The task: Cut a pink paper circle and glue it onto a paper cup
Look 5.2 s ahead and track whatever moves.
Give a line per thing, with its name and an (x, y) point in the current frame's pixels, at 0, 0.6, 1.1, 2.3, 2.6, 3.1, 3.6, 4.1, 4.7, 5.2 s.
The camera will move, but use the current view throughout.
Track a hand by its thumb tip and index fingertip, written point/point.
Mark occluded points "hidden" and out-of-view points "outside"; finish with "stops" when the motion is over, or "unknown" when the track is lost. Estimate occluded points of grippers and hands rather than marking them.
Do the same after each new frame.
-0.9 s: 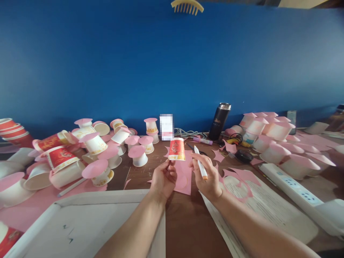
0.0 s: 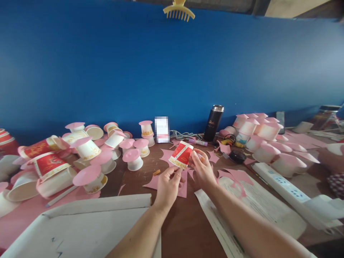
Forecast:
red paper cup: (182, 155) (190, 155) (173, 149) (154, 142) (155, 147) (152, 149) stops
orange marker cap: (156, 173) (156, 173) (156, 173) (156, 173) (156, 173) (156, 173) hidden hidden hidden (164, 169)
left hand: (183, 168)/(185, 170) (177, 164)/(181, 164) (170, 164)/(170, 164) (151, 156)/(150, 158) (151, 158)/(150, 158) (152, 164)/(148, 158) (155, 166)/(154, 168) (154, 169)/(154, 170) (160, 166)/(160, 166) (163, 168)/(165, 168)
right hand: (193, 152)/(194, 150) (199, 150)/(195, 149) (196, 154)/(194, 149) (187, 162)/(184, 161) (186, 163)/(182, 162) (185, 162)/(181, 164) (185, 163)/(181, 164) (183, 165)/(180, 168) stops

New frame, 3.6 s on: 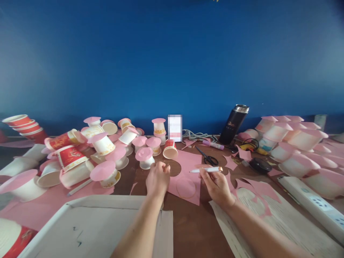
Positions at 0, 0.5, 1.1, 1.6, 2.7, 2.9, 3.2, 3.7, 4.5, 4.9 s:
white marker pen: (207, 170) (205, 171) (205, 172) (204, 172) (206, 172) (204, 173) (204, 171) (198, 169) (195, 169) (181, 157)
orange marker cap: hidden hidden hidden (176, 172) (183, 172) (186, 172) (186, 173) (184, 176) (183, 175) (171, 166)
left hand: (167, 167)/(165, 168) (166, 170)/(166, 171) (172, 168)/(172, 168) (175, 171)/(177, 171) (183, 174)/(186, 172) (187, 174)/(188, 174) (186, 175)/(188, 175) (187, 176)/(188, 175) (184, 176)/(185, 177) (171, 169)/(171, 168)
right hand: (201, 169)/(196, 169) (199, 171)/(194, 174) (199, 172)/(194, 175) (197, 172)/(192, 173) (201, 171)/(194, 169) (198, 172)/(192, 170) (196, 171)/(192, 170) (204, 164)/(204, 168) (200, 165)/(199, 170) (215, 157)/(213, 154)

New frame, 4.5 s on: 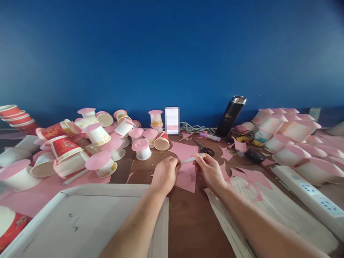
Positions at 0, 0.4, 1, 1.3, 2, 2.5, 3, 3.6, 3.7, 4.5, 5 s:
white marker pen: (191, 159) (178, 148) (201, 158) (255, 244) (252, 257) (191, 147) (156, 158) (153, 158) (153, 158) hidden hidden
orange marker cap: (179, 164) (168, 156) (183, 167) (219, 229) (217, 234) (174, 158) (157, 162) (142, 166) stops
black scissors: (204, 149) (204, 149) (204, 149) (204, 149) (203, 150) (207, 142) (196, 148) (200, 147) (200, 147) (210, 142) (196, 148)
pink paper sheet: (186, 168) (186, 168) (186, 168) (186, 168) (186, 168) (186, 168) (186, 168) (186, 166) (186, 166) (175, 129) (171, 139)
left hand: (180, 165)/(181, 166) (168, 159)/(168, 158) (187, 170)/(187, 170) (221, 234)/(221, 228) (219, 238)/(220, 236) (179, 159)/(180, 157) (149, 164)/(147, 163) (172, 173)/(170, 166) (173, 174)/(170, 167) (167, 145)/(159, 130) (172, 152)/(163, 150)
right hand: (196, 154)/(195, 159) (211, 147)/(210, 145) (220, 136)/(218, 139) (220, 139)/(216, 141) (205, 151)/(208, 149) (206, 142)/(205, 142) (197, 154)/(194, 145) (199, 152)/(196, 144) (198, 153)/(196, 144) (207, 146)/(207, 139) (195, 153)/(191, 146)

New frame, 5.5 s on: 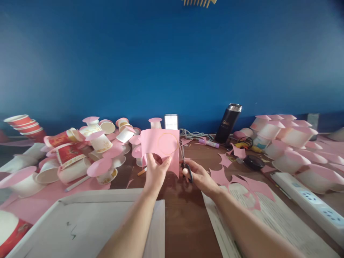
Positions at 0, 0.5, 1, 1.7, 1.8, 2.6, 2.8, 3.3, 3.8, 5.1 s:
pink paper sheet: (162, 145) (163, 147) (162, 147) (160, 148) (160, 148) (158, 149) (157, 150) (159, 151) stops
left hand: (170, 156)/(158, 159) (174, 158)/(163, 162) (176, 157)/(167, 164) (175, 158)/(167, 166) (175, 158)/(167, 167) (171, 157)/(167, 165) (166, 154)/(166, 157) (170, 156)/(170, 156) (170, 156)/(170, 155) (171, 158)/(171, 160)

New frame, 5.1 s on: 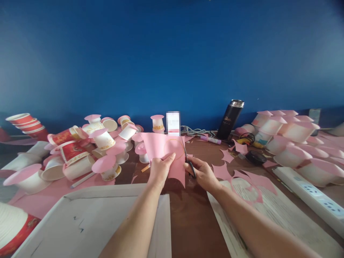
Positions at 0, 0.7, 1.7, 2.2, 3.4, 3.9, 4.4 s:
left hand: (175, 154)/(175, 156) (175, 154)/(173, 160) (175, 155)/(163, 164) (175, 153)/(163, 163) (171, 154)/(160, 159) (171, 154)/(159, 159) (169, 153)/(162, 157)

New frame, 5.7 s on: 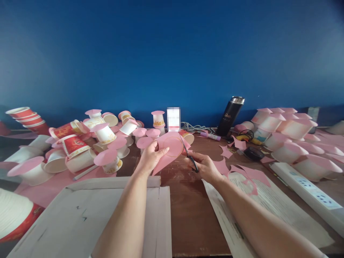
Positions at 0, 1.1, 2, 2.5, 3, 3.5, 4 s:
left hand: (169, 147)/(165, 149) (168, 150)/(164, 144) (166, 150)/(162, 143) (166, 151)/(162, 141) (166, 151)/(163, 145) (169, 154)/(167, 146) (169, 154)/(168, 145)
right hand: (185, 158)/(181, 155) (184, 160)/(181, 156) (185, 161)/(181, 157) (185, 162)/(181, 160) (186, 165)/(181, 159) (186, 165)/(182, 163) (187, 165)/(182, 164)

